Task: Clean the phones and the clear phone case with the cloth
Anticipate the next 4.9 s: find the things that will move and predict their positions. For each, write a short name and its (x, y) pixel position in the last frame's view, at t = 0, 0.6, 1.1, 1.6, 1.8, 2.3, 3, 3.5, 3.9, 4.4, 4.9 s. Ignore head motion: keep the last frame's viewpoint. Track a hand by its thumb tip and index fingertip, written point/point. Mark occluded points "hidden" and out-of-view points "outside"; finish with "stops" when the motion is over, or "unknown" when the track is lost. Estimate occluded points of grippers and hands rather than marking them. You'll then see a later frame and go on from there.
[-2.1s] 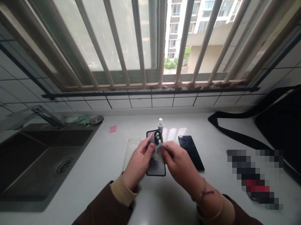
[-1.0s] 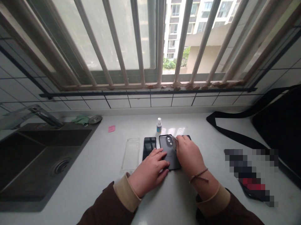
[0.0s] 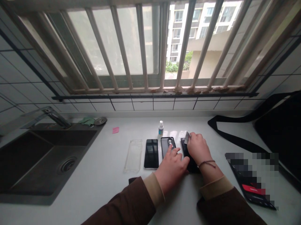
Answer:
small grey cleaning cloth: (187, 137) (194, 132) (185, 133) (158, 140) (156, 144) (150, 156) (163, 137) (156, 149) (150, 161) (163, 137) (162, 140)
large black smartphone: (191, 156) (191, 157) (170, 165) (164, 160) (160, 155) (153, 149) (164, 158) (153, 148) (149, 147) (163, 158) (160, 150)
left hand: (188, 171)/(187, 160) (191, 163)/(184, 145) (168, 152)/(181, 161) (156, 144)/(167, 141) (153, 142)/(166, 139) (147, 140)/(163, 141) (158, 143)/(164, 137) (147, 140)/(161, 138) (143, 139)/(156, 138) (159, 144)/(165, 138) (157, 143)/(160, 138)
right hand: (190, 136)/(190, 138) (193, 130)/(191, 133) (183, 134)/(180, 133) (160, 156)/(156, 140) (157, 162)/(151, 145) (151, 181)/(144, 155) (161, 150)/(161, 134) (156, 160)/(152, 148) (150, 174)/(145, 160) (162, 150)/(161, 135) (164, 149)/(162, 138)

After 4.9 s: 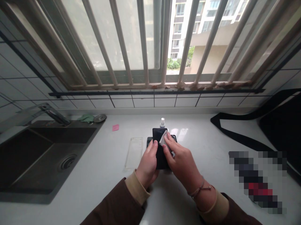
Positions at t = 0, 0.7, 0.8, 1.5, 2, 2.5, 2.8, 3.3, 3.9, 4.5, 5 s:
small grey cleaning cloth: (164, 138) (160, 151) (160, 152) (164, 149) (170, 144) (176, 138) (173, 139) (174, 137) (172, 137) (163, 150) (154, 160)
large black smartphone: (161, 149) (145, 142) (145, 142) (155, 145) (163, 148) (167, 156) (168, 162) (169, 161) (169, 163) (165, 163) (158, 147)
left hand: (158, 141)/(161, 136) (135, 136)/(150, 133) (135, 136)/(151, 134) (145, 136)/(161, 137) (155, 140)/(171, 140) (159, 141)/(179, 161) (162, 143)/(180, 168) (161, 143)/(182, 169) (166, 147)/(180, 169) (161, 143)/(176, 156) (153, 137)/(171, 139)
right hand: (166, 147)/(163, 136) (157, 151)/(153, 147) (157, 151)/(153, 149) (163, 145)/(160, 149) (169, 141)/(168, 142) (176, 135)/(173, 134) (173, 138)/(170, 136) (173, 136)/(170, 136) (174, 137)/(170, 136) (167, 149)/(161, 149) (157, 170)/(150, 171)

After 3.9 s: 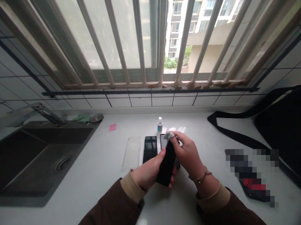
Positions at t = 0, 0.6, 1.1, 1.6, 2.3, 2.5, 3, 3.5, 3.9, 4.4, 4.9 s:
small grey cleaning cloth: (169, 136) (160, 149) (151, 160) (150, 158) (177, 139) (169, 142) (174, 141) (172, 144) (171, 146) (172, 145) (182, 137)
large black smartphone: (166, 162) (162, 162) (155, 147) (150, 144) (146, 141) (152, 144) (171, 147) (170, 149) stops
left hand: (163, 146)/(177, 168) (158, 143)/(173, 155) (150, 137)/(168, 138) (142, 137)/(158, 135) (137, 135)/(154, 135) (144, 136)/(161, 140) (161, 143)/(156, 134) (173, 167)/(169, 150) (172, 170)/(168, 151) (172, 169)/(168, 151) (173, 164)/(168, 151)
right hand: (171, 136)/(167, 135) (164, 148)/(158, 148) (154, 169)/(147, 170) (154, 163)/(146, 168) (177, 138)/(171, 139) (171, 138)/(165, 142) (173, 137)/(174, 146) (174, 141)/(173, 148) (172, 142)/(171, 146) (174, 141)/(173, 145) (185, 135)/(183, 136)

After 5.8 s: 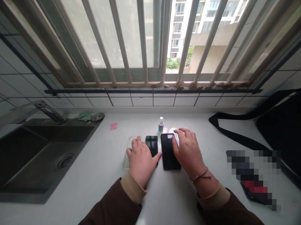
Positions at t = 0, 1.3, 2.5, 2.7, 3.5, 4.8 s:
black-rimmed phone case: (171, 152) (171, 152) (171, 152) (170, 151) (166, 147) (157, 141)
large black smartphone: (171, 151) (171, 151) (171, 151) (170, 150) (166, 145) (157, 140)
black smartphone with silver edge: (151, 150) (150, 148) (134, 149) (135, 149) (137, 149) hidden
left hand: (159, 152)/(146, 145) (155, 150)/(149, 148) (140, 148)/(132, 150) (141, 147)/(133, 149) (157, 140)/(158, 143) (135, 132)/(147, 128)
right hand: (175, 138)/(174, 132) (170, 141)/(168, 135) (165, 148)/(170, 138) (160, 156)/(166, 141) (164, 154)/(165, 142) (179, 136)/(169, 147)

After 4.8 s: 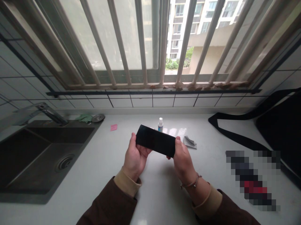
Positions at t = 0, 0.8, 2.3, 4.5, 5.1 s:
black-rimmed phone case: (156, 142) (157, 145) (163, 155) (169, 154) (169, 154)
large black smartphone: (156, 141) (157, 144) (163, 154) (169, 153) (169, 153)
black smartphone with silver edge: hidden hidden (139, 150) (160, 160) (165, 167)
clear phone case: hidden hidden (139, 151) (162, 161) (166, 167)
left hand: (134, 133)/(146, 129) (139, 132)/(146, 132) (144, 140)/(136, 136) (157, 140)/(160, 150) (157, 140)/(160, 151)
right hand: (178, 136)/(169, 147) (178, 137)/(168, 144) (166, 144)/(165, 145) (169, 136)/(164, 146) (166, 138)/(161, 150)

